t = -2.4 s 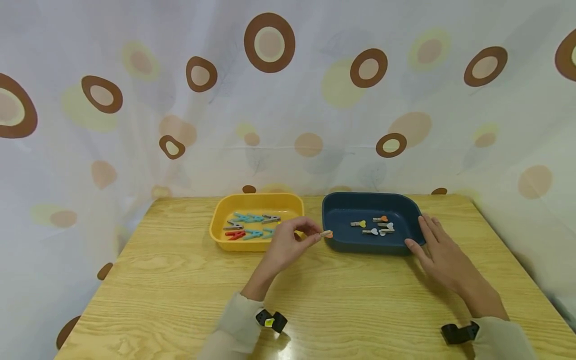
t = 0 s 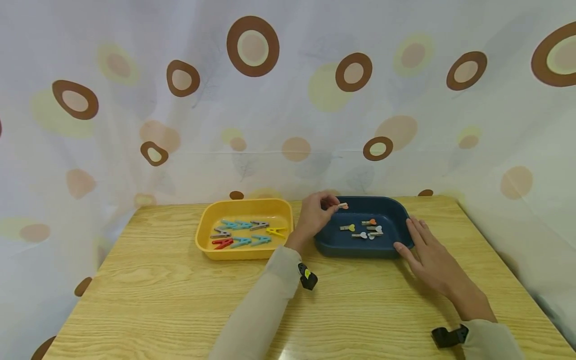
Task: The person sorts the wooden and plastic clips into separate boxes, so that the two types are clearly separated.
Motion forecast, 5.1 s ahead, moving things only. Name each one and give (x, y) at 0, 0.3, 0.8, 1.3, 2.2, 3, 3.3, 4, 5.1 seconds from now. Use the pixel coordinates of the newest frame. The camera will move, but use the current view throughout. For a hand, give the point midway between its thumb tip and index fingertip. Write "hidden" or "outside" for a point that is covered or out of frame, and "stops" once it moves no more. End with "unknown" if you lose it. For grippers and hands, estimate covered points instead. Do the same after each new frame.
wooden clip with peach heart: (342, 206) (341, 208) (336, 228) stops
left hand: (343, 204) (343, 205) (342, 206) (341, 213) (310, 227) (274, 255) (263, 270) (248, 297) (250, 307)

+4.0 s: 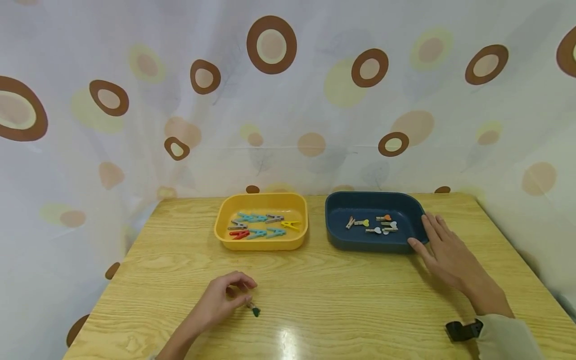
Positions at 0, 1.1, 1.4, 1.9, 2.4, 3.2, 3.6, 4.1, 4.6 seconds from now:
wooden clip with green heart: (254, 309) (258, 301) (260, 293) (273, 275) (290, 256) (324, 230) (340, 218) (349, 216) (359, 212)
left hand: (264, 286) (265, 296) (267, 289) (278, 271) (293, 254) (325, 229) (342, 219) (350, 215) (358, 213)

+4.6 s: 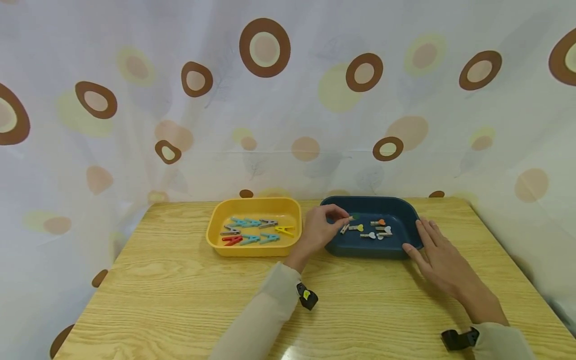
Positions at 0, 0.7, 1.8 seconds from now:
wooden clip with green heart: (354, 217) (356, 218) (351, 240)

